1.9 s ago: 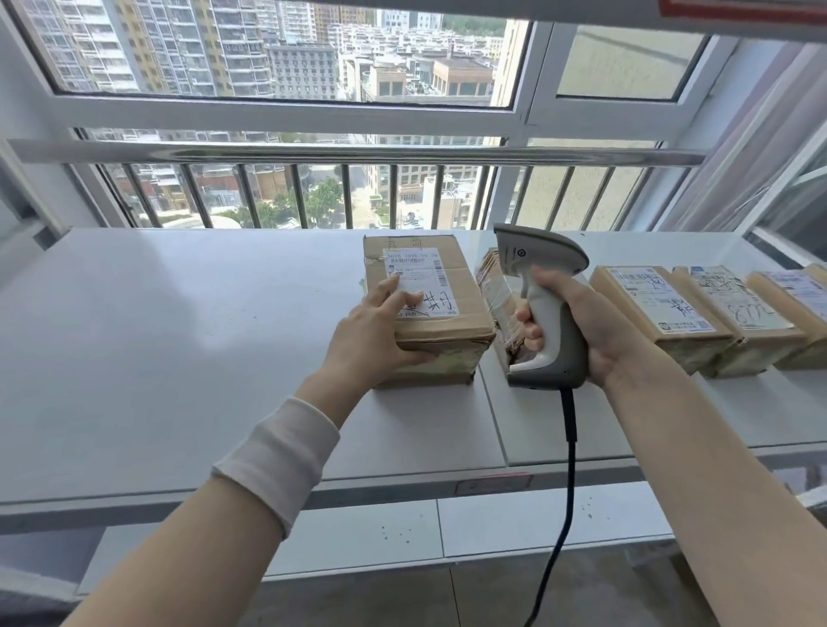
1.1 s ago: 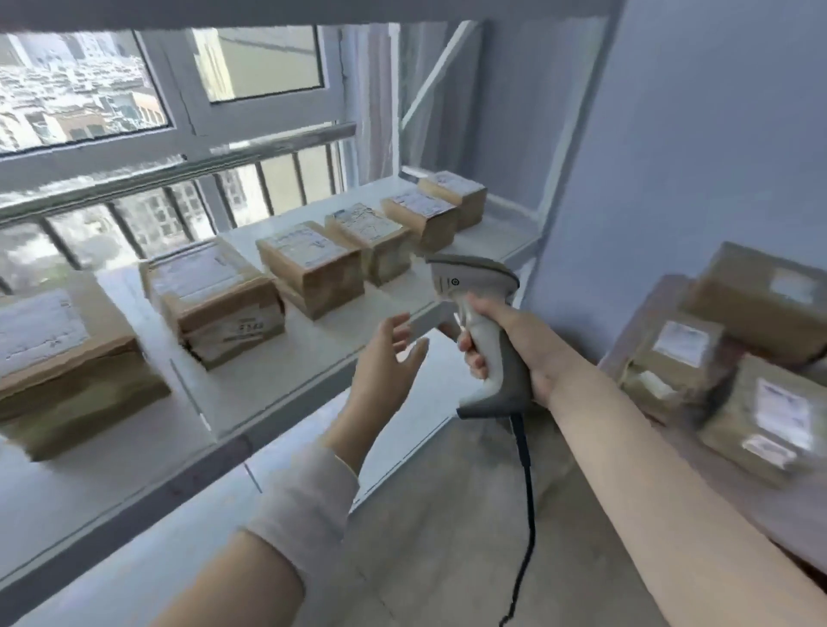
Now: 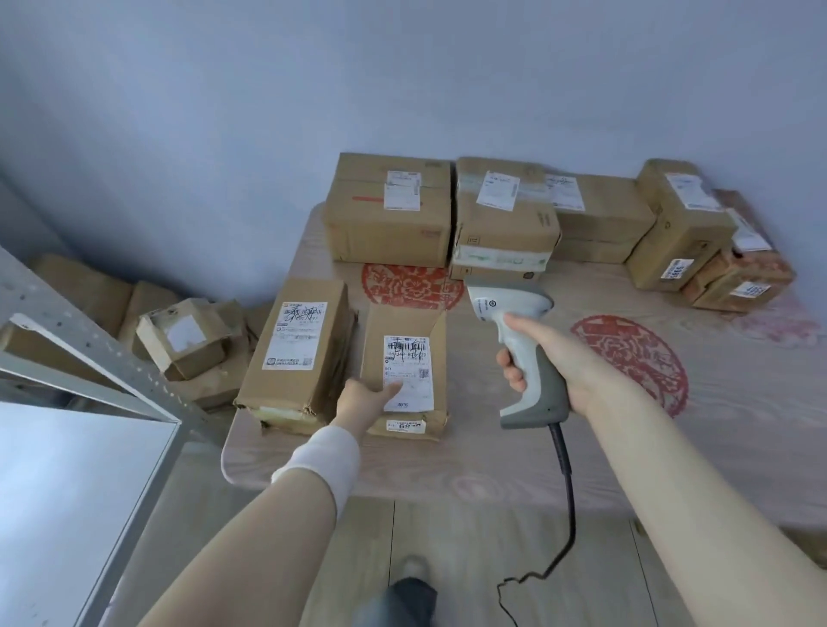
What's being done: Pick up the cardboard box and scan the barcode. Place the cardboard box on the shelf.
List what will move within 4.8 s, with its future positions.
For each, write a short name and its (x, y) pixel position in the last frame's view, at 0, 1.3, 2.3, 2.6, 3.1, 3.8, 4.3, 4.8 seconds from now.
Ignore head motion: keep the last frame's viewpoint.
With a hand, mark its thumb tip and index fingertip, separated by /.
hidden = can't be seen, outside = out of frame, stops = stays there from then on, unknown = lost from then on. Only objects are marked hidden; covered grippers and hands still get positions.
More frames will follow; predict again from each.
gray corded barcode scanner: (526, 358) (758, 206) (764, 144) (759, 147) (686, 153) hidden hidden hidden
cardboard box with 69 sticker: (404, 370) (594, 151) (606, 93) (599, 94) (462, 116) hidden hidden hidden
left hand: (400, 381)/(369, 386) (583, 209)/(562, 199) (589, 150)/(549, 144) (582, 151)/(542, 144) (471, 187)/(438, 181) unknown
right hand: (495, 318)/(495, 353) (733, 164)/(709, 194) (733, 93)/(725, 146) (731, 95)/(713, 149) (652, 100)/(654, 168) unknown

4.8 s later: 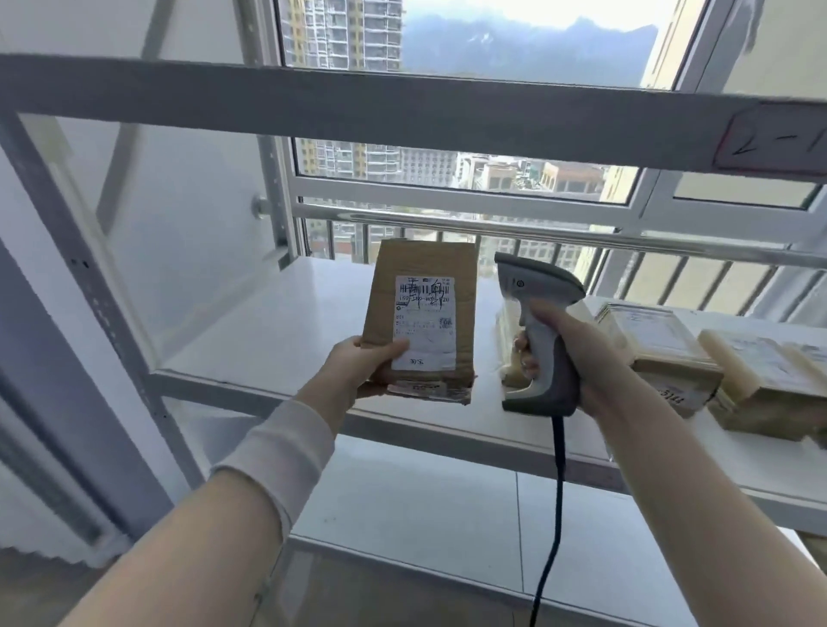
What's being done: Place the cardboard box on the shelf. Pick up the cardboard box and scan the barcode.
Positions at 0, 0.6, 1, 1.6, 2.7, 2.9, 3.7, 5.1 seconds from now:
gray corded barcode scanner: (545, 336) (495, 320) (496, 321) (512, 321) (622, 417) outside hidden hidden
cardboard box with 69 sticker: (421, 319) (424, 352) (424, 349) (431, 334) (428, 325) stops
left hand: (410, 342)/(394, 346) (414, 345)/(393, 365) (423, 353)/(410, 294) (432, 360)/(440, 315) (553, 376)/(550, 348) (732, 494)/(711, 460) unknown
right hand: (523, 303)/(516, 327) (479, 294)/(475, 309) (479, 296)/(475, 311) (497, 292)/(492, 311) (610, 372)/(598, 404) outside unknown

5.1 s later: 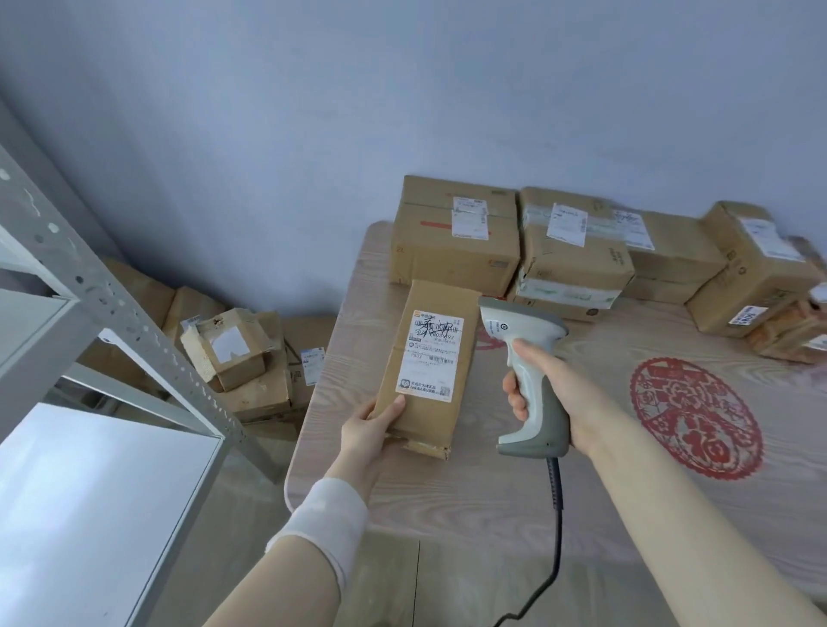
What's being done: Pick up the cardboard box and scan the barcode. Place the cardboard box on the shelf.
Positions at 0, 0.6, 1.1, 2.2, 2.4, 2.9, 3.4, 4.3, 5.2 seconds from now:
gray corded barcode scanner: (532, 379) outside outside outside outside outside hidden hidden hidden
long narrow cardboard box: (429, 366) (598, 252) (650, 212) (632, 215) (573, 244) outside hidden hidden hidden
left hand: (405, 401)/(396, 398) (598, 321)/(556, 306) (641, 291)/(593, 268) (619, 304)/(567, 283) (565, 339)/(513, 323) outside unknown
right hand: (505, 342)/(506, 371) (802, 258)/(790, 302) outside outside outside/(823, 310) outside unknown

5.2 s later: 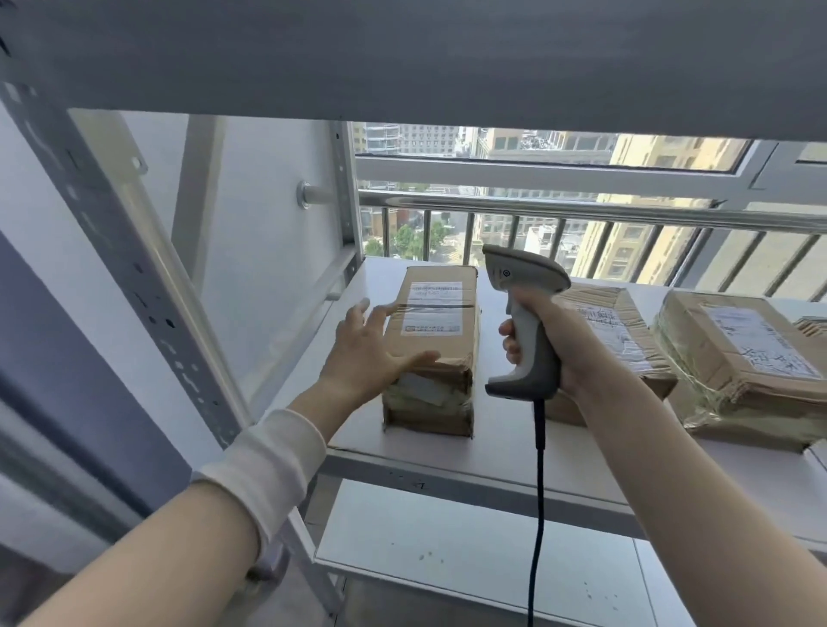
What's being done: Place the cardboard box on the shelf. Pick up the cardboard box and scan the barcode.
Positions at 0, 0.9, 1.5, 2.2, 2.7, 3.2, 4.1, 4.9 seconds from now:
gray corded barcode scanner: (531, 324) (541, 321) (595, 375) hidden hidden hidden hidden hidden
long narrow cardboard box: (433, 345) (430, 321) (431, 313) hidden hidden hidden hidden hidden
left hand: (434, 351)/(396, 299) (443, 367)/(440, 304) (529, 317)/(503, 277) unknown
right hand: (509, 292)/(506, 310) (520, 289)/(518, 309) (579, 337)/(569, 365) unknown

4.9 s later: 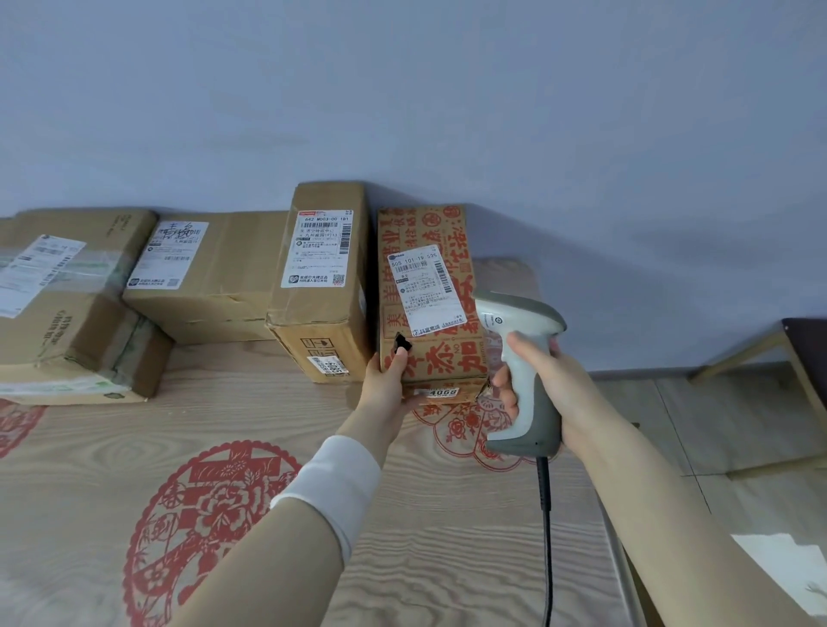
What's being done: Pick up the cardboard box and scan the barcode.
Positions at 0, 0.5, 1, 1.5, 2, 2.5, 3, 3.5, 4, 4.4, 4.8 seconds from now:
gray corded barcode scanner: (526, 376) (523, 398) (512, 396) (545, 516) hidden hidden hidden hidden hidden hidden hidden
red-printed cardboard box: (430, 300) (431, 325) (431, 320) (443, 334) (42, 510) hidden hidden hidden hidden hidden hidden
left hand: (405, 350)/(396, 353) (399, 372)/(387, 370) (397, 361)/(383, 359) (383, 430)/(374, 396) outside/(2, 579) unknown
right hand: (501, 333)/(495, 361) (496, 356)/(488, 384) (488, 355)/(482, 384) (502, 444)/(493, 481) unknown

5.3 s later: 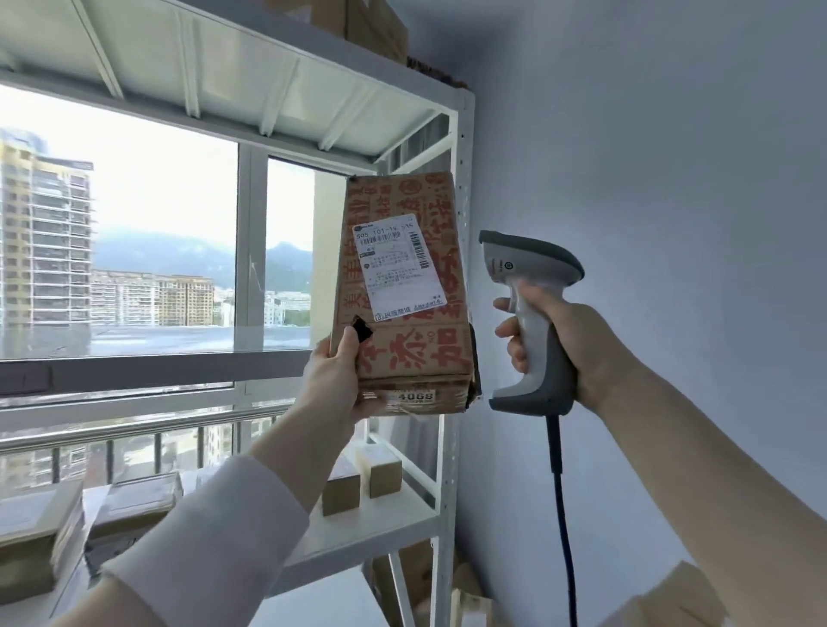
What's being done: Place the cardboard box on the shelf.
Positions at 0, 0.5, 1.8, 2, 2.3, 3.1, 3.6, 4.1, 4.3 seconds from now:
gray corded barcode scanner: (539, 324) (469, 298) (417, 284) (416, 294) (413, 307) (417, 307) (415, 308) (409, 310) (408, 310)
red-printed cardboard box: (403, 292) (375, 268) (369, 284) (371, 301) (371, 318) (370, 318) (365, 316) (358, 315) (356, 315)
left hand: (356, 324)/(361, 338) (345, 290)/(346, 304) (360, 275)/(355, 284) (359, 278)/(353, 296) (358, 290)/(348, 298) (379, 302)/(369, 291) (372, 302)/(365, 295) (364, 302)/(358, 294) (362, 302)/(357, 293)
right hand: (513, 279)/(492, 308) (454, 271)/(446, 285) (397, 269)/(399, 280) (396, 278)/(399, 290) (396, 289)/(399, 303) (398, 287)/(401, 302) (399, 293)/(400, 301) (392, 297)/(392, 303) (391, 297)/(391, 304)

